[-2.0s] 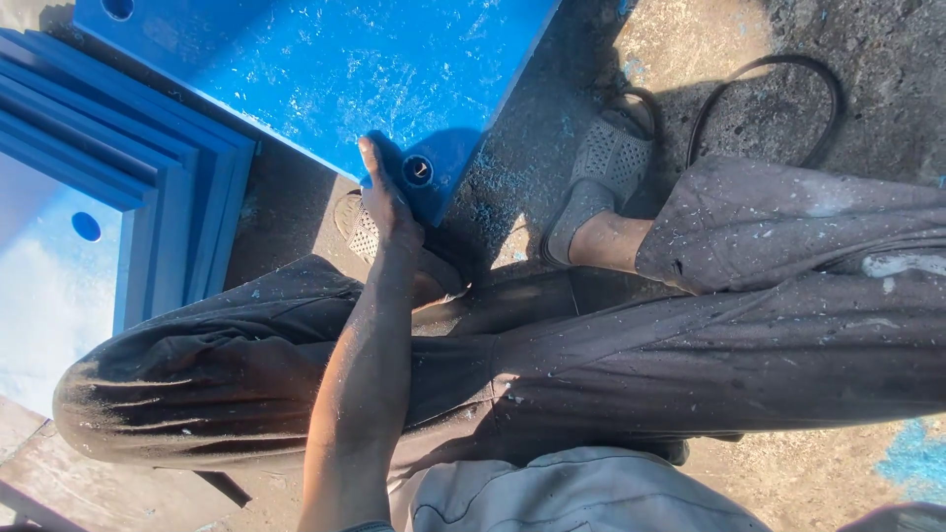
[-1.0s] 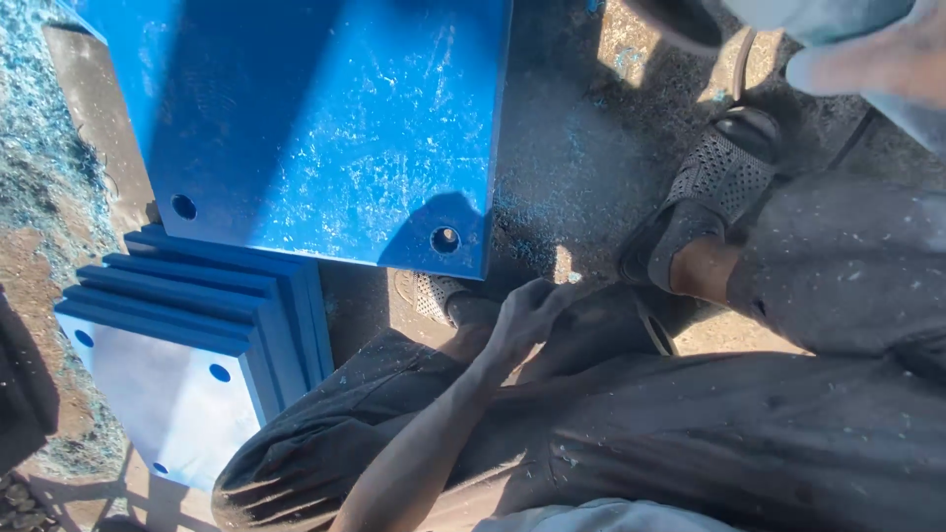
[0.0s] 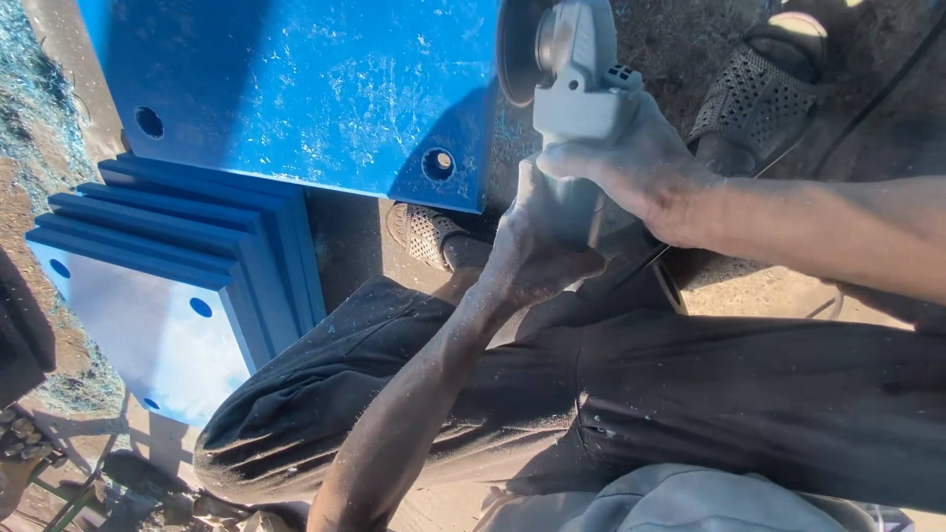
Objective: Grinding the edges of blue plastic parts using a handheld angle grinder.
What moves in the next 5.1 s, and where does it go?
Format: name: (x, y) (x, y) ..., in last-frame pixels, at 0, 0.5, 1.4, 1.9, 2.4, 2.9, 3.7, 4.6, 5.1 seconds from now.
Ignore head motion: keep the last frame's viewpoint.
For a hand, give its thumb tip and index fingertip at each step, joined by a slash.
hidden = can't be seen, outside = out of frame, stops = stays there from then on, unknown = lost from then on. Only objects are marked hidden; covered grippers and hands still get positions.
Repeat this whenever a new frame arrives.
corded angle grinder: (576, 126) (569, 130) (578, 210) (585, 196) (593, 92) outside (608, 12) (580, 187) (574, 199)
left hand: (603, 265)/(566, 188) (589, 241)/(546, 186) (620, 277)/(563, 230) (631, 261)/(573, 219) (650, 159)/(584, 115) (669, 51)/outside (655, 84)/(596, 34) (629, 249)/(567, 209) (597, 258)/(547, 209)
right hand: (546, 177)/(549, 141) (616, 168)/(649, 158) (607, 218)/(599, 221) (607, 205)/(595, 187) (606, 109)/(594, 85) outside (618, 13)/(608, 15) (614, 159)/(599, 128) (616, 205)/(599, 200)

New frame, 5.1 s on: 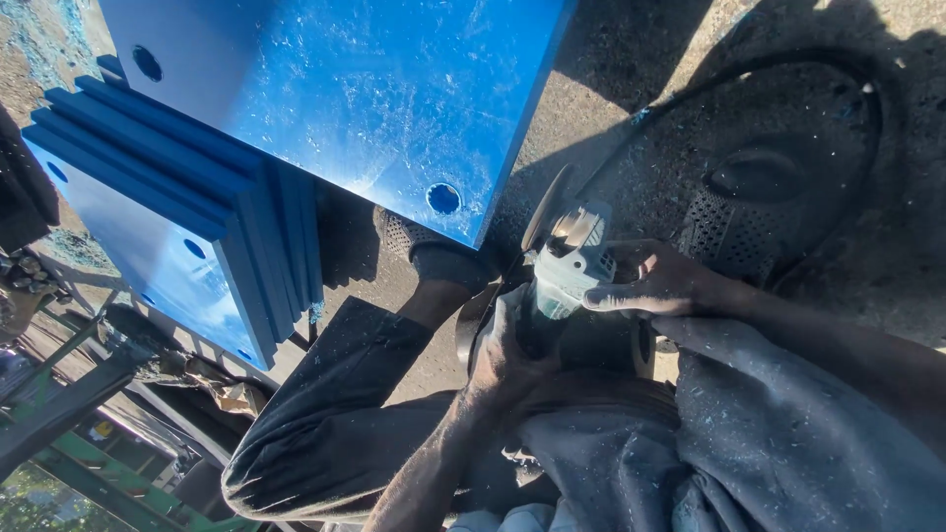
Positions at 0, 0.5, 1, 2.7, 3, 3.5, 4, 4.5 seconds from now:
corded angle grinder: (559, 281) (513, 330) (514, 323) hidden (686, 250) (814, 303) outside hidden
square blue plastic plate: (340, 66) (340, 66) (340, 66) outside outside outside outside outside
left hand: (558, 348)/(527, 288) (508, 390)/(488, 340) (518, 388)/(494, 341) (232, 154)/(210, 162) (355, 92)/(251, 42) (389, 45)/outside (443, 60)/outside outside
right hand: (594, 306)/(586, 280) (548, 343)/(569, 331) (549, 336)/(566, 317) unknown

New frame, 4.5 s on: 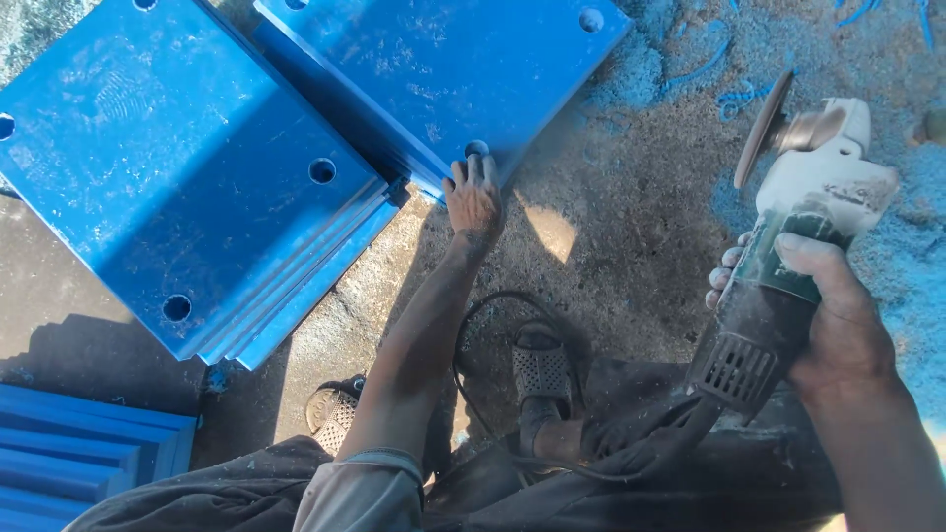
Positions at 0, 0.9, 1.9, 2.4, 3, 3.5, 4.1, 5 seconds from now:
corded angle grinder: (795, 236) (785, 204) (780, 215) (766, 264) (723, 276) (350, 295) outside (704, 7)
tapered blue plastic plate: (451, 52) (499, 129) (383, 238) (283, 402) outside outside outside outside
left hand: (489, 194)/(480, 155) (488, 293)/(451, 257) (349, 256)/(309, 214) (228, 394)/(160, 341) (261, 475)/(207, 468) (244, 459)/(195, 452) (260, 466)/(215, 445) (259, 473)/(227, 461)
right hand: (785, 251)/(750, 238) (800, 199)/(736, 189) (800, 174)/(753, 188) (771, 186)/(763, 194) (731, 219)/(708, 224) (443, 387)/(397, 316) outside/(185, 512) (651, 116)/outside

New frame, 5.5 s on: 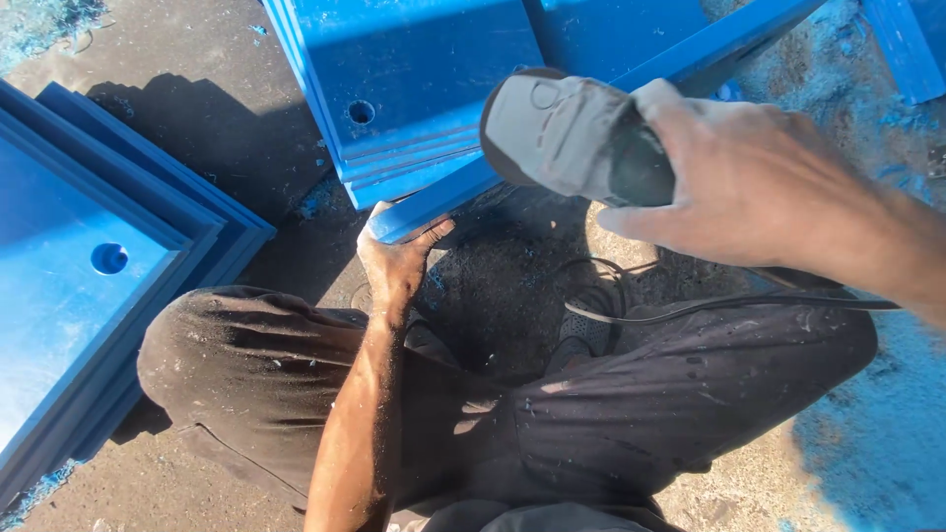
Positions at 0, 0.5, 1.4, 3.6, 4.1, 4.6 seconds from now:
corded angle grinder: (606, 148) (857, 47) (933, 99) hidden hidden (564, 199)
tapered blue plastic plate: (591, 148) (559, 168) (584, 156) (626, 203) (515, 247) (452, 227)
left hand: (445, 223)/(420, 207) (444, 232)/(418, 209) (426, 247)/(400, 229) (480, 222)/(426, 192) (380, 288)/(331, 244) (405, 252)/(371, 209)
right hand: (623, 223)/(673, 124) (805, 110)/(915, 32) (918, 98)/(941, 69) unknown

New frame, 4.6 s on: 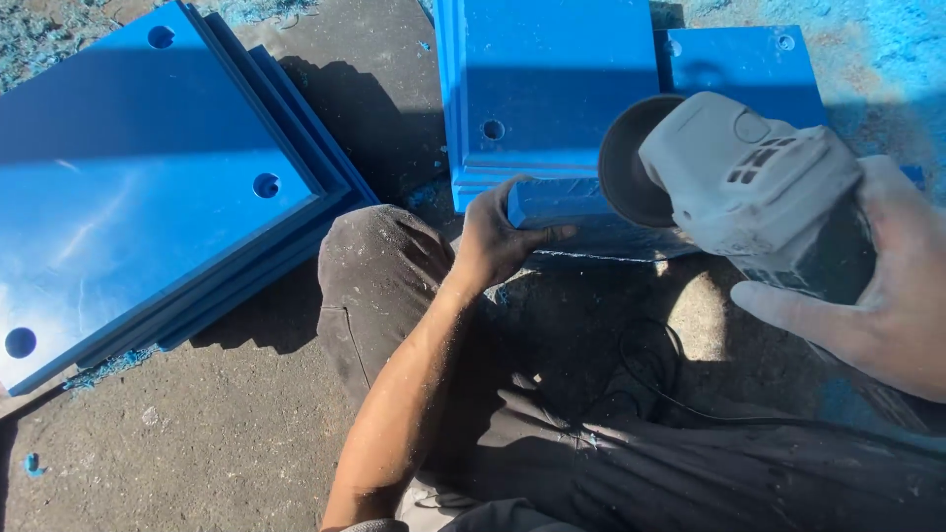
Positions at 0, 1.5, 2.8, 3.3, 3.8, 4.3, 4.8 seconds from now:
corded angle grinder: (783, 207) (689, 210) hidden (752, 224) (763, 212) (755, 244) (755, 213)
tapered blue plastic plate: (621, 225) (630, 231) (685, 226) (666, 230) stops
left hand: (573, 234)/(551, 192) (570, 239)/(551, 187) (586, 244)/(557, 220) stops
right hand: (730, 288)/(777, 180) (683, 304)/(741, 214) unknown

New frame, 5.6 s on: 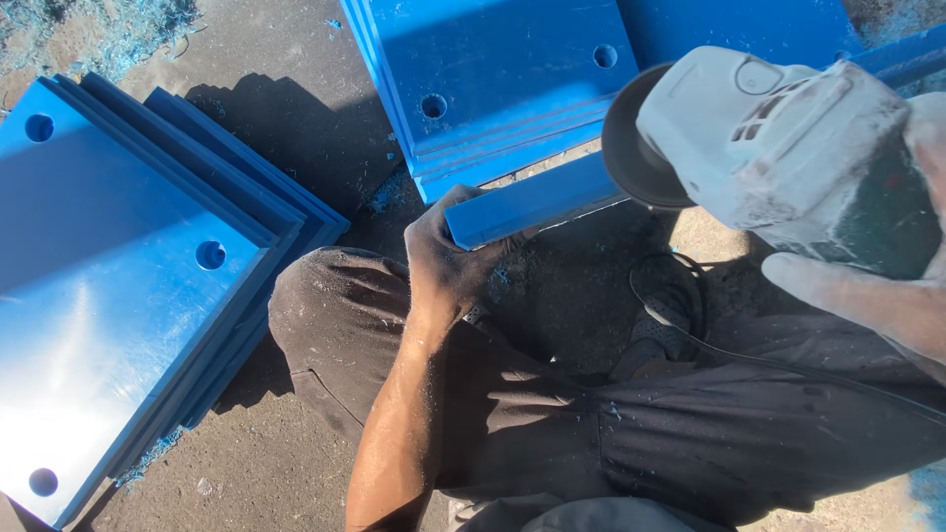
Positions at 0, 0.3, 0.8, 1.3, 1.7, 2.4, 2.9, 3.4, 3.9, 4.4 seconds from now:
corded angle grinder: (806, 163) (935, 123) (836, 145) (815, 144) (776, 163) outside outside (903, 101) outside outside
tapered blue plastic plate: (613, 185) (663, 163) (642, 171) (635, 174) (618, 179) (658, 164) (663, 154) (662, 155) (657, 152) (670, 152)
right hand: (760, 271)/(799, 166) (815, 254)/(867, 146) (787, 254)/(843, 143) (789, 250)/(860, 124) (769, 268)/(830, 156) (902, 209)/outside outside (893, 193)/outside (940, 200)/outside outside

